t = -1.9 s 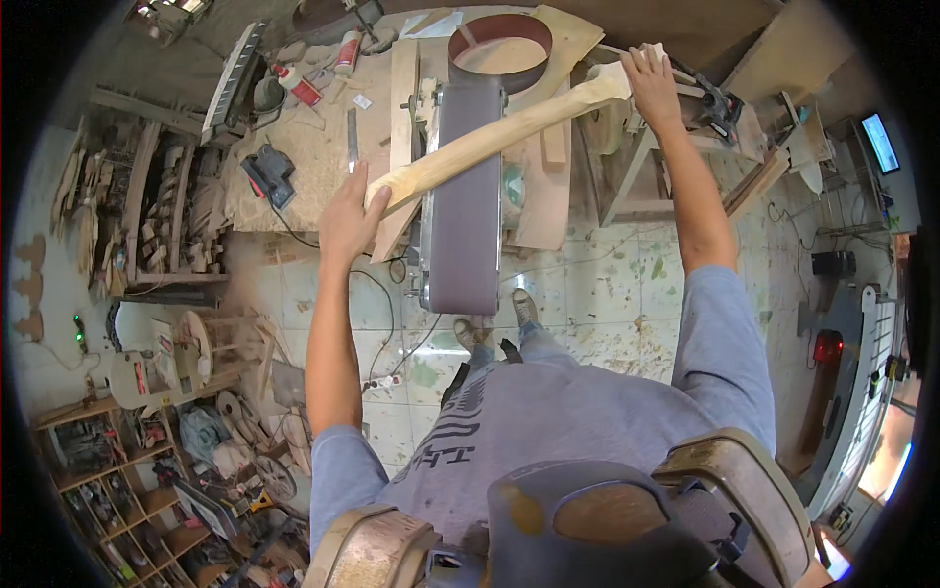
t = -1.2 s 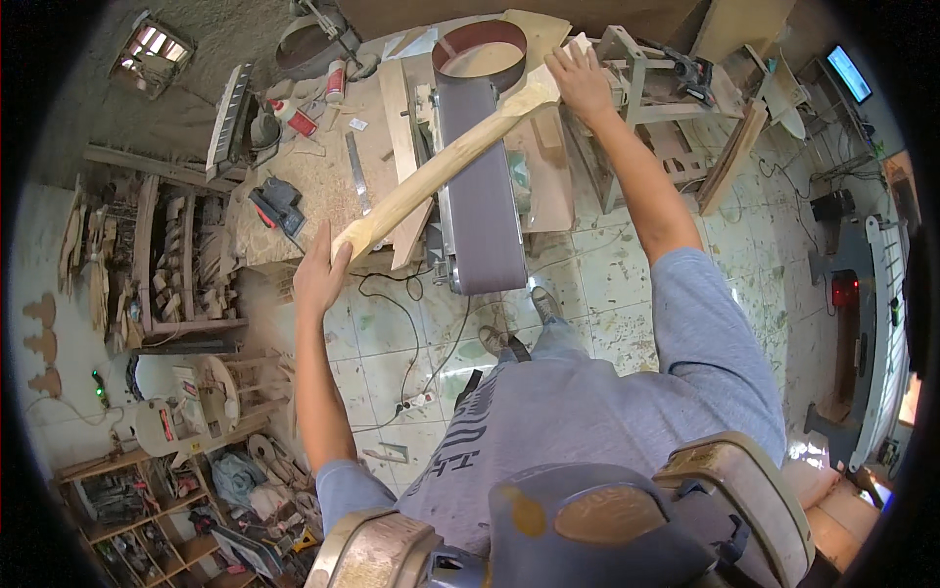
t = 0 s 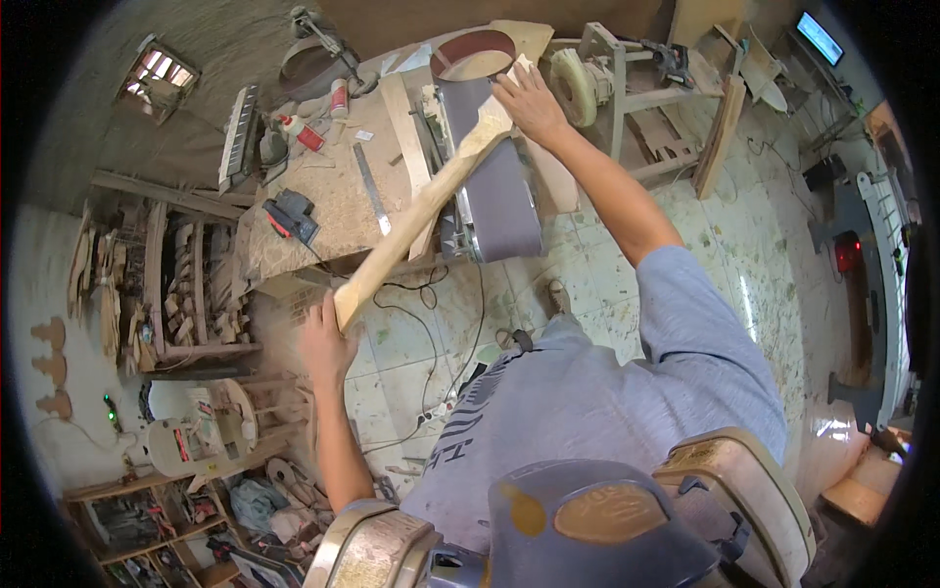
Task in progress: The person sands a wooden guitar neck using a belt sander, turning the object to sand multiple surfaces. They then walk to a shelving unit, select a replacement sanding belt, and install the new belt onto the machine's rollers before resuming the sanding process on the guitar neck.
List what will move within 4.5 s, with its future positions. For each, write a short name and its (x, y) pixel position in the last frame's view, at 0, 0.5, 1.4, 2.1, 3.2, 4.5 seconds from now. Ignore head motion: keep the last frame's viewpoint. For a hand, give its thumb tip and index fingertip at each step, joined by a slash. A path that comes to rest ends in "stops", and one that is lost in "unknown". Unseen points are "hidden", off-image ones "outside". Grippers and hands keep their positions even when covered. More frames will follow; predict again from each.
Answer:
pale wooden guitar neck: (430, 200) (392, 134) (401, 109) (421, 77) (429, 252) (476, 168)
left hand: (351, 330)/(326, 291) (428, 352)/(440, 329) (452, 238)/(484, 231) (383, 158)/(445, 136) (427, 304)/(397, 311) (474, 143)/(430, 134)
right hand: (512, 103)/(497, 85) (439, 37)/(414, 63) (409, 59)/(370, 79) (406, 25)/(384, 41) (471, 111)/(469, 109) (538, 45)/(546, 38)

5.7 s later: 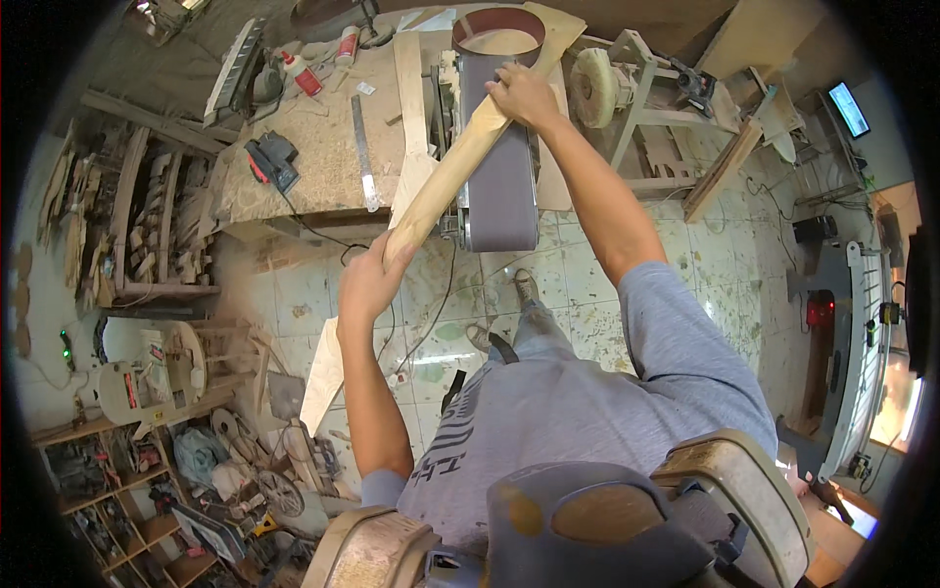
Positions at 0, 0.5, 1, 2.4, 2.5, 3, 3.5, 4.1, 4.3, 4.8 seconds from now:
pale wooden guitar neck: (417, 222) (399, 240) (414, 232) (388, 243) (390, 242) (434, 193) (497, 139) (503, 136) (487, 144) (461, 156)
left hand: (414, 245)/(390, 236) (386, 273)/(374, 265) (408, 254)/(387, 237) (361, 261)/(357, 249) (359, 254)/(357, 253) (418, 182)/(396, 162) (503, 114)/(481, 85) (511, 108)/(478, 80) (494, 109)/(457, 84) (465, 133)/(422, 111)
right hand: (489, 84)/(500, 73) (456, 101)/(467, 90) (489, 89)/(501, 77) (467, 90)/(469, 85) (470, 87)/(472, 82) (555, 69)/(552, 67) (628, 59)/(625, 55) (610, 44)/(616, 43) (593, 40)/(597, 36) (557, 47)/(569, 39)

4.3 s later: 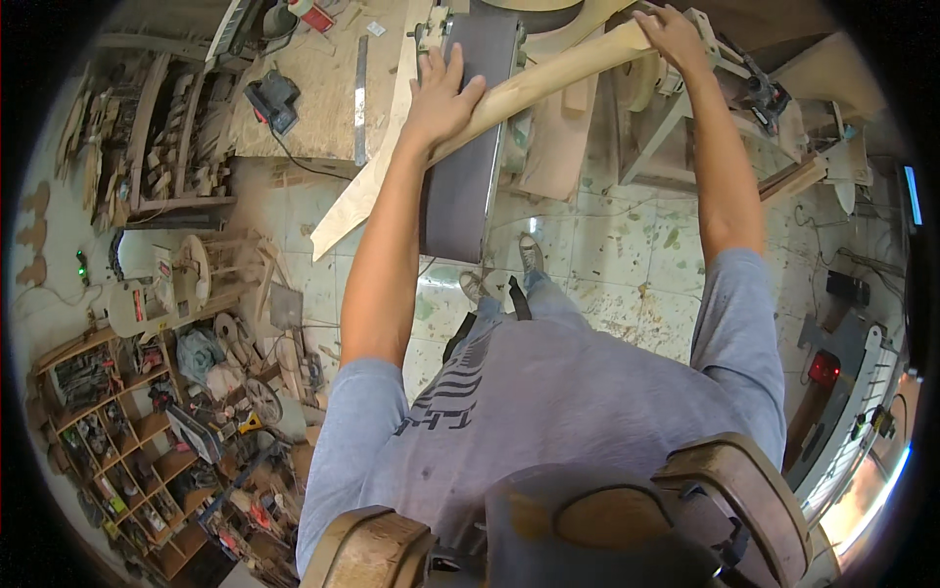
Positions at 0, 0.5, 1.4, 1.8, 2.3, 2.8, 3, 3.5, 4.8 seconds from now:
pale wooden guitar neck: (477, 116) (448, 125) (381, 181) (366, 198) (363, 208) (369, 210) (364, 212) (383, 187) (492, 92)
left hand: (485, 81)/(451, 45) (445, 106)/(408, 72) (375, 198)/(365, 166) (352, 226)/(344, 201) (344, 243)/(341, 217) (356, 237)/(349, 205) (346, 243)/(341, 214) (362, 192)/(368, 167) (504, 72)/(485, 39)
right hand: (639, 13)/(648, 8) (593, 12)/(614, 3) (496, 41)/(522, 24) (459, 63)/(485, 45) (450, 78)/(478, 60) (466, 63)/(491, 46) (443, 65)/(469, 47) (501, 54)/(519, 35) (634, 5)/outside

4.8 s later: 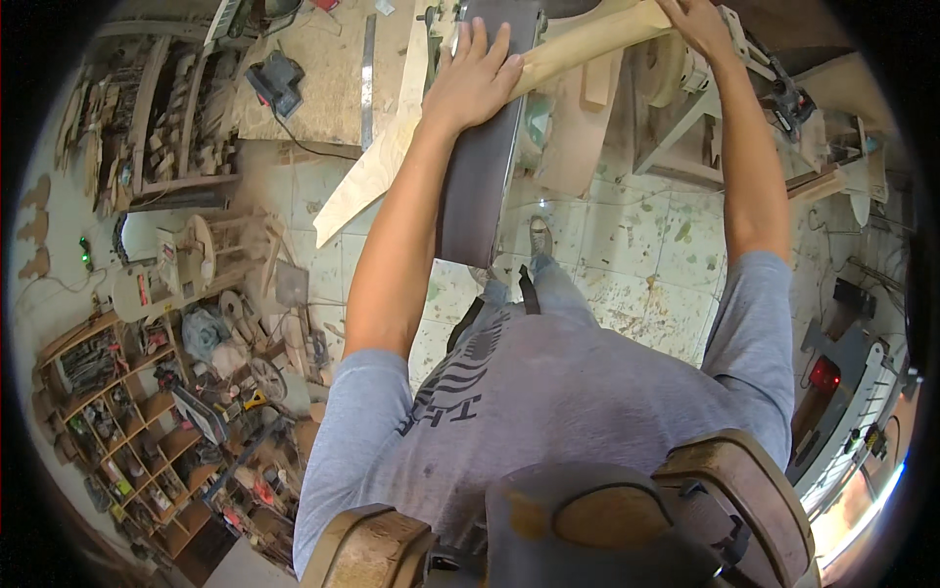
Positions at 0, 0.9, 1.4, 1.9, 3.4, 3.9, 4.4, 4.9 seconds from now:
pale wooden guitar neck: (507, 81) (447, 109) (410, 132) (373, 177) (375, 199) (455, 125) (515, 94) (491, 96)
left hand: (520, 62)/(501, 25) (440, 101)/(417, 64) (397, 140)/(381, 102) (368, 201)/(354, 164) (347, 210)/(355, 191) (458, 126)/(440, 81) (542, 80)/(516, 39) (497, 72)/(467, 40)
right hand: outside (588, 2)/outside (542, 17)/outside (485, 41)/(510, 19) (472, 43)/(495, 19) (621, 26)/(636, 10) outside outside

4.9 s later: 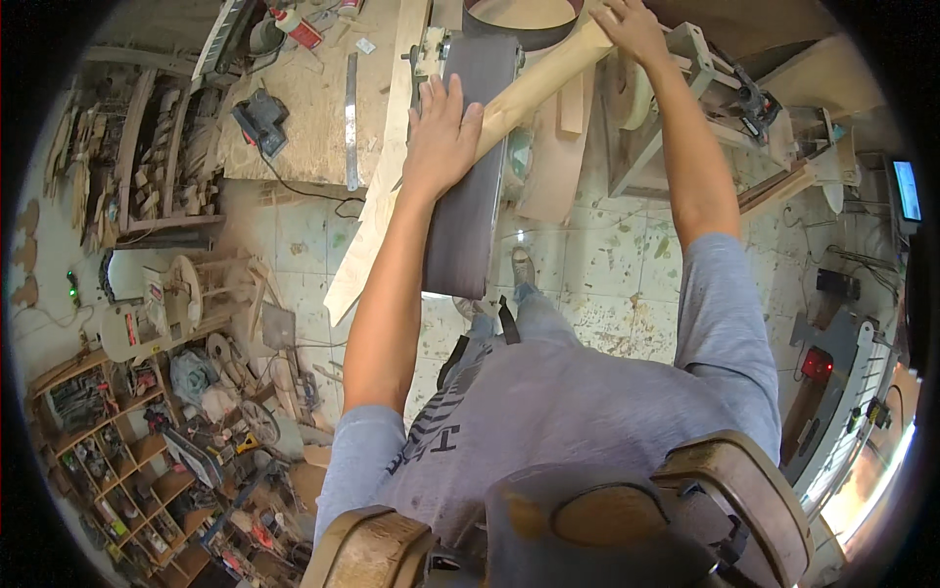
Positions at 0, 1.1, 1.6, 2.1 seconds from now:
pale wooden guitar neck: (473, 132) (395, 192) (363, 229) (351, 240)
left hand: (480, 109)/(450, 78) (386, 214)/(362, 174) (372, 261)/(344, 209) (358, 275)/(327, 227)
right hand: (599, 13)/(608, 0) (497, 58)/(523, 41) (466, 79)/(494, 60) (444, 91)/(473, 70)

